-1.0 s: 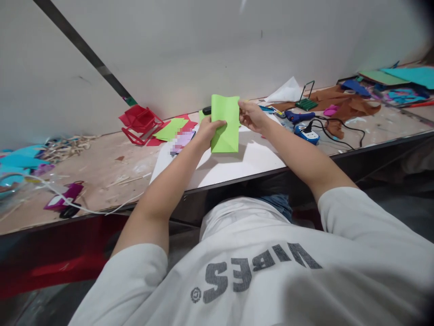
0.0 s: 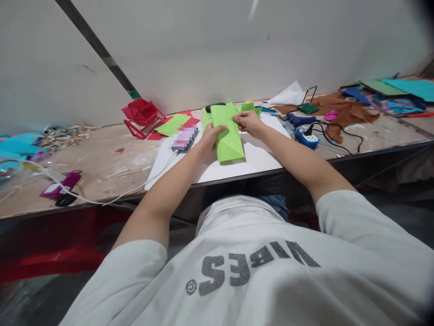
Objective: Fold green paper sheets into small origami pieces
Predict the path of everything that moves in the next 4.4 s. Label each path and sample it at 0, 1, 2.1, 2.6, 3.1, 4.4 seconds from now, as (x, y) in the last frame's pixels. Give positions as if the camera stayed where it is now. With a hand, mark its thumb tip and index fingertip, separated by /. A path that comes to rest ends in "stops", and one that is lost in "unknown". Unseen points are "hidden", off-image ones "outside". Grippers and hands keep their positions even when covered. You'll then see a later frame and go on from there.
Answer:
folded green paper sheet: (227, 133) (228, 147) (231, 145) stops
left hand: (229, 127)/(225, 121) (216, 125)/(212, 120) (218, 125)/(217, 120) stops
right hand: (225, 117)/(236, 119) (223, 126)/(230, 128) (221, 122)/(228, 120) (225, 121)/(227, 120) (225, 120)/(229, 118) (221, 119)/(229, 118)

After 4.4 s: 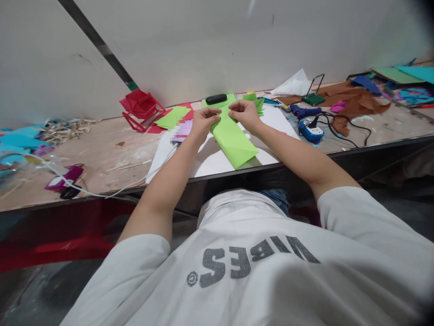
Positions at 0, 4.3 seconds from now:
right hand: (221, 111)/(230, 109) (229, 103)/(236, 103)

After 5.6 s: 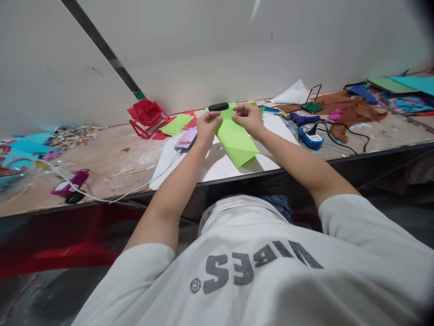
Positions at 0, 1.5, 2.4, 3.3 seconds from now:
left hand: (221, 118)/(218, 114) (222, 121)/(219, 116) (223, 119)/(219, 116) (215, 117)/(208, 111)

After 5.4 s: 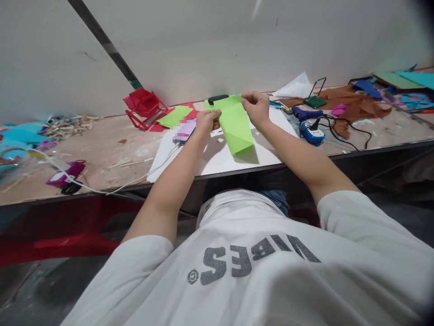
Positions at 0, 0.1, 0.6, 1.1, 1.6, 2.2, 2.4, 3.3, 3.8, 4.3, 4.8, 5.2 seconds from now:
folded green paper sheet: (234, 124) (235, 124) (227, 121) (226, 118) (223, 117) (223, 117) (223, 117) (224, 117) (226, 115) (227, 112) (228, 107) (229, 105)
left hand: (223, 110)/(215, 115) (223, 110)/(216, 116) (218, 102)/(211, 111) (224, 106)/(218, 108) (221, 106)/(219, 108) (223, 104)/(219, 108) (222, 104)/(218, 107) (213, 98)/(211, 109) (215, 100)/(211, 110) (218, 100)/(212, 111) (220, 101)/(214, 113) (222, 101)/(214, 114)
right hand: (235, 97)/(238, 98) (235, 96)/(238, 97) (225, 107)/(235, 106) (225, 98)/(236, 108) (226, 95)/(236, 108) (223, 94)/(235, 108) (225, 95)/(236, 108) (228, 108)/(234, 111) (230, 106)/(237, 109) (226, 100)/(239, 106) (230, 97)/(242, 105) (230, 93)/(243, 104)

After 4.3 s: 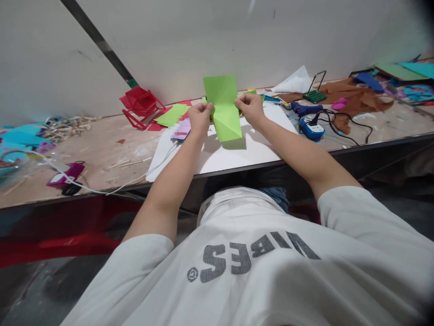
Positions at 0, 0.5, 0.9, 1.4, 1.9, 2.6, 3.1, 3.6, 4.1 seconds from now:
folded green paper sheet: (224, 109) (226, 104) (226, 101) (229, 99) (231, 94) (221, 89) (221, 90) (221, 88) (223, 83)
left hand: (216, 97)/(210, 108) (217, 98)/(211, 110) (220, 98)/(212, 111) (222, 102)/(214, 112) (221, 104)/(215, 111) (214, 93)/(206, 112) (215, 97)/(207, 113) (215, 95)/(206, 112) (221, 109)/(213, 114)
right hand: (224, 96)/(237, 102) (227, 93)/(240, 102) (227, 89)/(240, 101) (231, 85)/(242, 98) (233, 84)/(244, 96) (230, 103)/(235, 107) (231, 106)/(234, 110) (227, 117)/(233, 117) (232, 110)/(239, 107)

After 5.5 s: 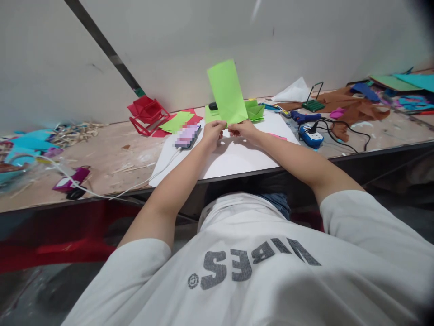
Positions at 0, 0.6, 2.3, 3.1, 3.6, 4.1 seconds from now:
folded green paper sheet: (228, 93) (221, 109) (214, 112) (215, 107) (225, 119) (237, 119)
left hand: (229, 122)/(224, 125) (216, 114)/(209, 122) (175, 103)/(188, 109) (210, 104)/(210, 114) (218, 112)/(214, 116) (224, 113)/(213, 104)
right hand: (227, 127)/(230, 130) (227, 136)/(231, 137) (229, 141)/(231, 141) (229, 122)/(233, 127) (227, 126)/(232, 125) (229, 118)/(234, 121)

